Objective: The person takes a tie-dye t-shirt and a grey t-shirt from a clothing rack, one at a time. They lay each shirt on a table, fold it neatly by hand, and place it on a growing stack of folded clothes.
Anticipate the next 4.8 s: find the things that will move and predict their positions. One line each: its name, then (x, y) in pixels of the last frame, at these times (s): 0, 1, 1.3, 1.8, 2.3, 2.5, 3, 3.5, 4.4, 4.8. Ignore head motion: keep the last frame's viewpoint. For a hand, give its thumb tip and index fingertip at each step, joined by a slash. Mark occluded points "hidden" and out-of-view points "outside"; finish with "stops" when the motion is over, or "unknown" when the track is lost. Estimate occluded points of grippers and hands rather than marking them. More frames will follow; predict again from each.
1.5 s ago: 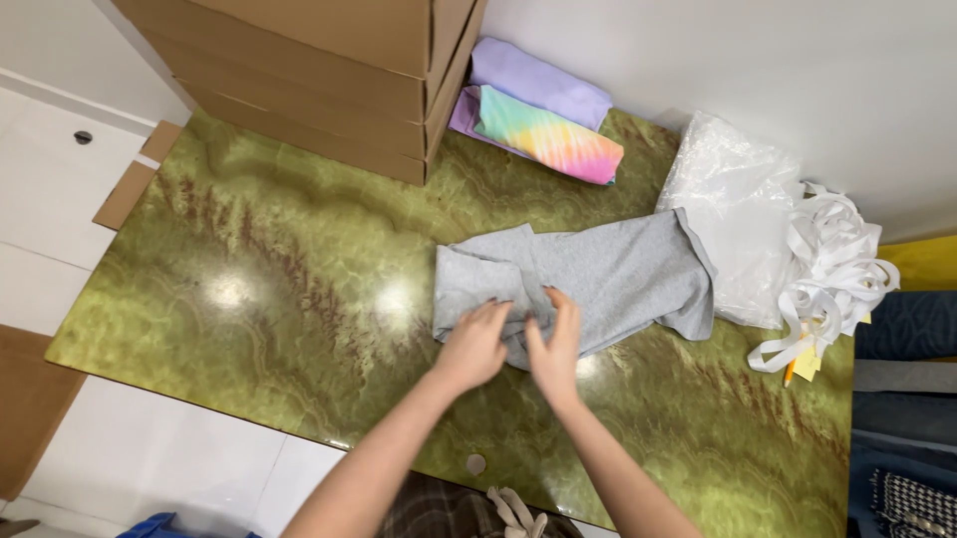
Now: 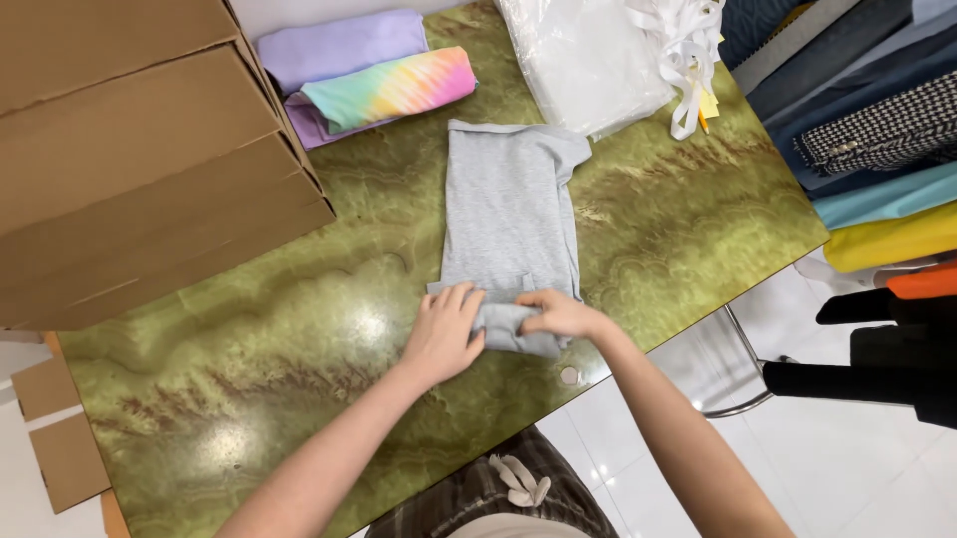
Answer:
grey t-shirt: (510, 239) (517, 230) (519, 235) (521, 225) (533, 243) (532, 242) (538, 248) (540, 256) (541, 246) (534, 233)
left hand: (482, 334)/(484, 292) (492, 316)/(501, 275) (505, 296)/(492, 279) (489, 291)/(507, 259) (495, 310)/(516, 252) (493, 291)/(511, 260) (505, 276)/(526, 246) (508, 288)/(533, 241) (506, 272)/(531, 223) (512, 254)/(527, 204)
right hand: (526, 331)/(510, 317) (523, 309)/(524, 282) (520, 325)/(523, 263) (521, 295)/(522, 256) (531, 298)/(531, 263) (532, 304)/(528, 250) (533, 293)/(534, 250) (548, 286)/(546, 248) (540, 274)/(546, 219) (553, 264)/(547, 207)

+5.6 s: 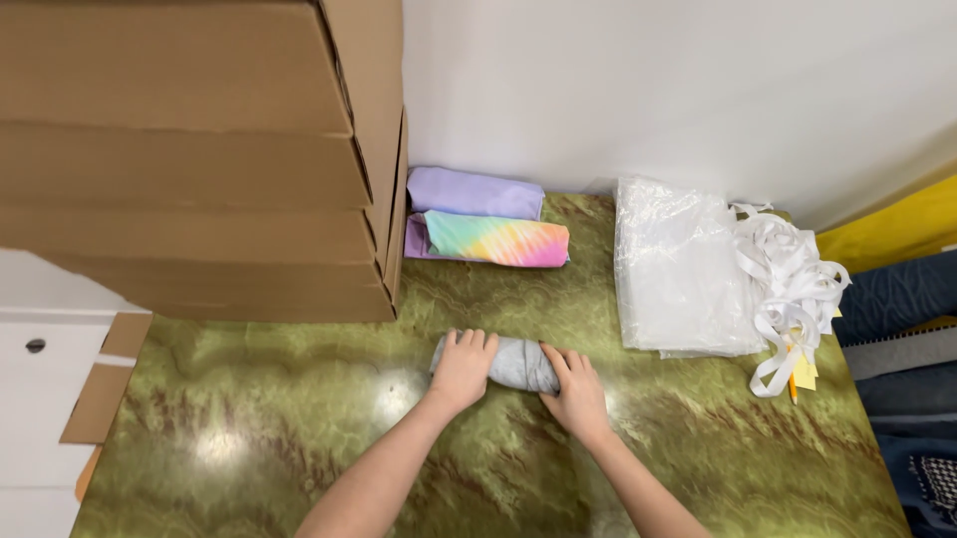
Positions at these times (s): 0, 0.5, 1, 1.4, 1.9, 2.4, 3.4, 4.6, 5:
grey t-shirt: (505, 363) (477, 268) (472, 273) stops
left hand: (477, 374)/(492, 338) (445, 276)/(455, 244) (447, 304)/(452, 254) (449, 309)/(457, 260) (450, 311)/(456, 262) (451, 309)/(456, 260) (459, 305)/(456, 263) stops
right hand: (546, 397)/(544, 347) (508, 293)/(503, 251) (490, 314)/(498, 262) (483, 282)/(498, 288) (501, 284)/(503, 286) (522, 270)/(532, 279) (541, 270)/(542, 279) (506, 276)/(514, 283) (519, 274)/(521, 283)

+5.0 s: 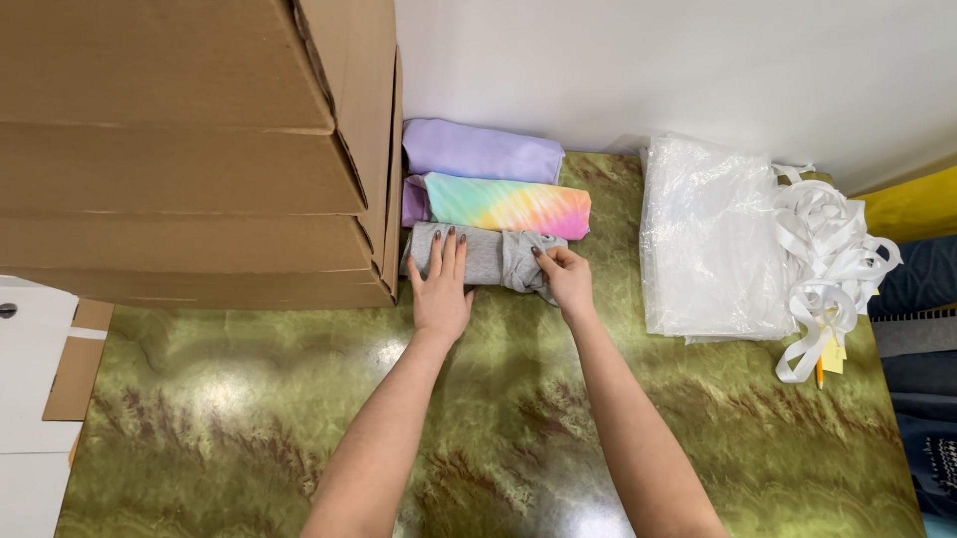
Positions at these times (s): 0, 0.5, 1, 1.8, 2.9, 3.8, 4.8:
left hand: (471, 291)/(462, 242) (472, 294)/(461, 243) (471, 293)/(459, 242) (470, 296)/(455, 244) (469, 253)/(476, 230) (462, 275)/(471, 235) (469, 286)/(474, 236)
right hand: (536, 254)/(538, 264) (495, 255)/(519, 264) (558, 255)/(556, 259) (578, 270)/(579, 282) (580, 288)/(578, 292) (582, 238)/(582, 246) (535, 295)/(547, 267)

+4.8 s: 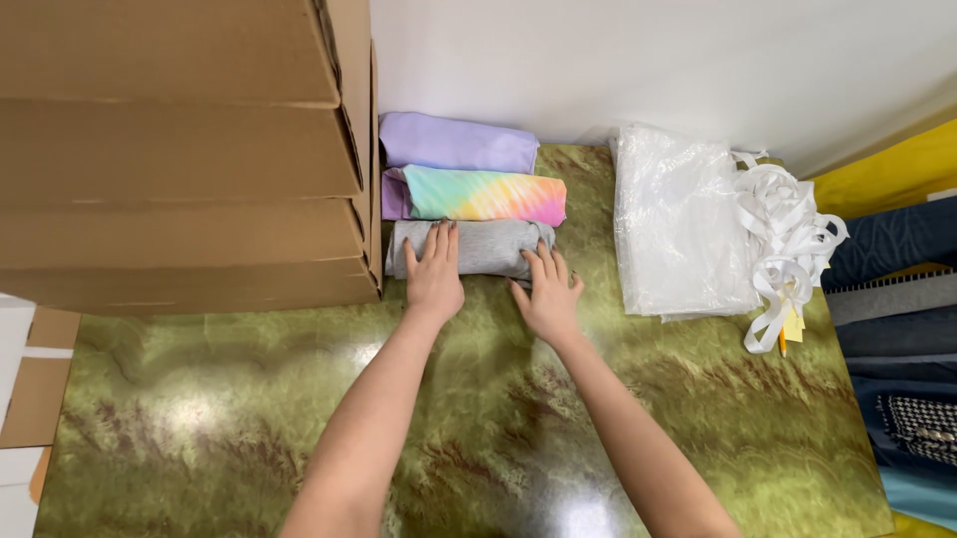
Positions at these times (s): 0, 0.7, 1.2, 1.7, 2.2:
grey t-shirt: (473, 250) (462, 225) stops
left hand: (450, 278)/(453, 229) (516, 383)/(502, 334) (556, 459)/(544, 404) outside/(651, 497) outside
right hand: (515, 283)/(526, 255) (581, 358)/(591, 334) (609, 439)/(616, 417) outside outside

